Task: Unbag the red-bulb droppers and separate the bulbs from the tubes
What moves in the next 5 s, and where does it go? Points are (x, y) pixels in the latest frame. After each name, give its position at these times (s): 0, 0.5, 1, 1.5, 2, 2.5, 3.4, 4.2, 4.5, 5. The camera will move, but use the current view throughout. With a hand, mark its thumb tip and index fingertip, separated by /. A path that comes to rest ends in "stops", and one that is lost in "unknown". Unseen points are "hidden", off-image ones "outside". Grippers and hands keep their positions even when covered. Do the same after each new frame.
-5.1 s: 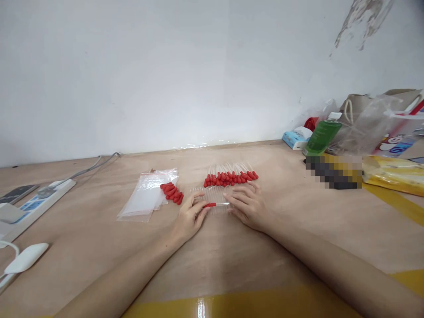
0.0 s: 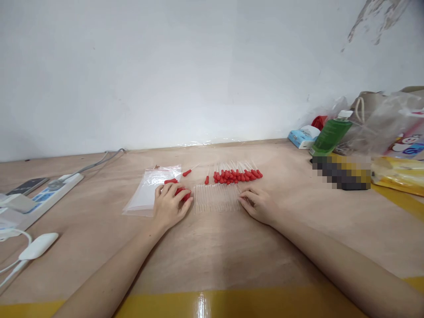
red rubber dropper bulb: (187, 173) (187, 173) (186, 163) (214, 205) (216, 208) (217, 212) (169, 174) hidden hidden hidden
clear glass dropper tube: (198, 166) (198, 165) (196, 151) (230, 205) (231, 208) (233, 211) (245, 193) hidden hidden hidden
red rubber dropper bulb: (207, 180) (207, 180) (207, 180) (207, 180) (207, 180) (207, 180) (207, 180) (201, 186) (213, 207) (216, 214)
clear glass dropper tube: hidden hidden hidden hidden hidden hidden hidden (215, 178) (229, 204) (230, 212)
left hand: (190, 197)/(190, 194) (188, 175)/(186, 175) (187, 169)/(186, 168) (213, 206)/(214, 204) (214, 208)/(216, 208) (211, 211)/(215, 211) (179, 171)/(178, 173) (199, 189)/(198, 190) (209, 209)/(207, 209) (215, 214)/(211, 214)
right hand: (242, 198)/(240, 200) (240, 203)/(236, 201) (244, 196)/(243, 181) (232, 208)/(227, 200) (233, 207)/(236, 209) (244, 210)/(240, 211) (247, 193)/(244, 192) (243, 194)/(244, 179) (233, 209)/(227, 201) (233, 211)/(232, 212)

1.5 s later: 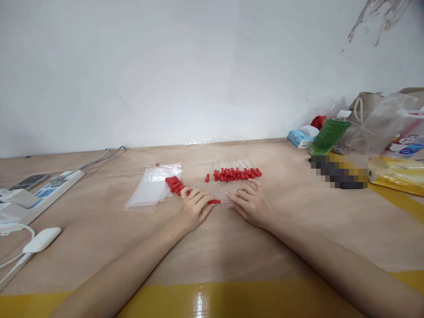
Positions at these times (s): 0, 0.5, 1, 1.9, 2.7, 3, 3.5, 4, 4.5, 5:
red rubber dropper bulb: (214, 201) (216, 204) (217, 208) (170, 171) hidden hidden hidden hidden hidden hidden
clear glass dropper tube: (230, 201) (231, 205) (232, 208) (244, 191) hidden hidden hidden hidden hidden hidden
red rubber dropper bulb: (207, 178) (207, 178) (207, 178) (207, 178) (202, 184) (213, 203) (215, 210) (178, 171) (167, 174) hidden
clear glass dropper tube: hidden hidden hidden hidden (215, 176) (229, 201) (230, 209) (252, 182) (247, 190) hidden
left hand: (213, 202)/(214, 201) (214, 205)/(216, 204) (211, 207)/(215, 208) (180, 169)/(179, 170) (200, 186)/(199, 187) (209, 206)/(207, 206) (215, 210)/(211, 211) (178, 177)/(181, 173) (173, 172)/(169, 174) (214, 173)/(213, 171)
right hand: (231, 204)/(226, 197) (233, 204)/(235, 206) (243, 207)/(239, 207) (246, 190)/(243, 189) (242, 191)/(244, 177) (232, 206)/(227, 198) (232, 208)/(231, 209) (257, 184)/(253, 184) (249, 186)/(247, 186) (244, 189)/(243, 188)

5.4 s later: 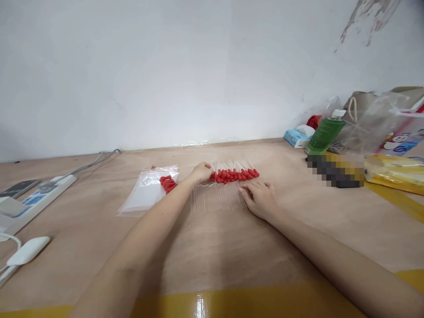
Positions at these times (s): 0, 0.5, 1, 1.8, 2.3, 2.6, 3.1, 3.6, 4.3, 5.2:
red rubber dropper bulb: (211, 177) (205, 165) (208, 205) (216, 216) (161, 169) (166, 177) hidden hidden hidden hidden
clear glass dropper tube: hidden (210, 158) (223, 205) (230, 215) (251, 182) (250, 183) (247, 188) hidden hidden hidden
red rubber dropper bulb: hidden hidden hidden hidden hidden hidden hidden (212, 177) (202, 195) (214, 220)
clear glass dropper tube: hidden hidden hidden hidden hidden hidden hidden hidden (220, 191) (228, 220)
left hand: (213, 173)/(211, 169) (208, 168)/(207, 163) (205, 209)/(211, 204) (210, 218)/(214, 217) (159, 172)/(163, 169) (166, 178)/(165, 178) (191, 173)/(191, 172) (218, 176)/(215, 173) (199, 197)/(204, 190) (208, 220)/(210, 222)
right hand: (242, 189)/(242, 190) (243, 189)/(242, 190) (230, 211)/(226, 198) (238, 214)/(227, 214) (256, 185)/(253, 183) (255, 186)/(253, 185) (250, 189)/(249, 189) (239, 196)/(241, 192) (244, 195)/(242, 180) (233, 219)/(228, 218)

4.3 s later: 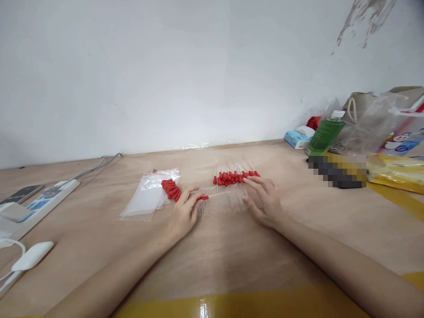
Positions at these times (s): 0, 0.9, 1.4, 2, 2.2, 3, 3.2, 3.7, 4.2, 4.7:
red rubber dropper bulb: (203, 198) (216, 223) (197, 211) (170, 189) (168, 188) hidden hidden hidden hidden hidden
clear glass dropper tube: (221, 193) (230, 223) (244, 199) (247, 188) (245, 191) hidden hidden hidden hidden hidden
red rubber dropper bulb: hidden hidden hidden hidden hidden (215, 180) (214, 185) (209, 205) (215, 213) (216, 215)
clear glass dropper tube: hidden hidden hidden hidden hidden hidden hidden (225, 206) (229, 212) (230, 214)
left hand: (200, 200)/(206, 193) (210, 223)/(212, 225) (199, 214)/(204, 212) (175, 191)/(174, 189) (172, 189)/(173, 188) (217, 171)/(214, 170) unknown
right hand: (245, 197)/(244, 182) (235, 222)/(230, 221) (249, 201)/(242, 199) (251, 189)/(245, 187) (248, 192)/(244, 189) (251, 189)/(246, 190) (251, 188)/(248, 188) (231, 208)/(227, 194) (230, 213)/(228, 212) (236, 214)/(229, 213)

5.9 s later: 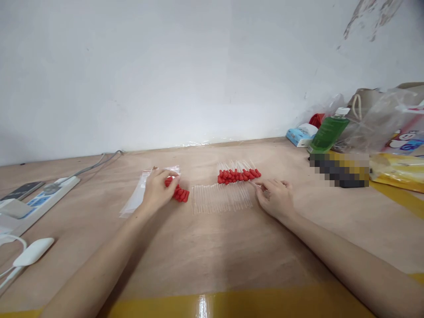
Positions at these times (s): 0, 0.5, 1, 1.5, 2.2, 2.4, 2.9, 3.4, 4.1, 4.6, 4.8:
red rubber dropper bulb: hidden (219, 173) (214, 168) (207, 202) (212, 216) (212, 216) (175, 179) (166, 182) hidden hidden hidden
clear glass dropper tube: hidden hidden hidden (225, 202) (227, 216) (228, 216) (240, 188) (233, 189) (229, 197) hidden hidden
red rubber dropper bulb: hidden hidden hidden hidden hidden hidden hidden hidden (219, 177) (216, 175) (206, 172)
left hand: (179, 178)/(179, 178) (223, 172)/(219, 174) (217, 169)/(214, 167) (202, 206)/(207, 201) (210, 218)/(212, 217) (209, 216)/(212, 218) (173, 185)/(177, 178) (171, 180)/(170, 181) (225, 183)/(222, 178) (219, 173)/(217, 172) (207, 176)/(207, 172)
right hand: (260, 186)/(256, 185) (252, 191)/(247, 189) (252, 190)/(248, 187) (236, 205)/(234, 190) (237, 215)/(232, 215) (237, 215)/(231, 216) (247, 191)/(243, 189) (236, 190)/(238, 199) (225, 197)/(230, 198) (226, 194)/(230, 190) (236, 188)/(236, 179)

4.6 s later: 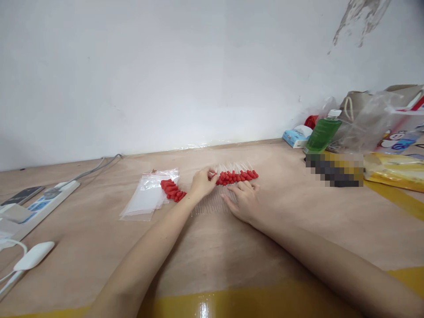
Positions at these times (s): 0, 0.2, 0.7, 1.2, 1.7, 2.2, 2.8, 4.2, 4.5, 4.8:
red rubber dropper bulb: (214, 177) (204, 174) (213, 212) (217, 222) (182, 186) (162, 181) (163, 182) hidden hidden hidden
clear glass dropper tube: (219, 167) (212, 164) (229, 212) (231, 222) (256, 186) (253, 187) (250, 194) hidden hidden hidden
glass dropper with red bulb: hidden hidden hidden hidden hidden hidden hidden (225, 168) (224, 195) (224, 204)
left hand: (217, 176)/(215, 174) (206, 178)/(205, 174) (211, 216)/(216, 209) (212, 223)/(216, 223) (178, 192)/(181, 185) (165, 179)/(165, 179) (163, 177)/(164, 177) (210, 205)/(213, 196) (209, 203)/(214, 191) (214, 208)/(217, 203)
right hand: (224, 195)/(228, 191) (234, 189)/(234, 181) (229, 213)/(223, 208) (233, 221)/(228, 221) (257, 187)/(254, 188) (258, 190)/(256, 190) (251, 189)/(249, 192) (226, 169)/(225, 171) (237, 194)/(232, 191) (231, 207)/(230, 202)

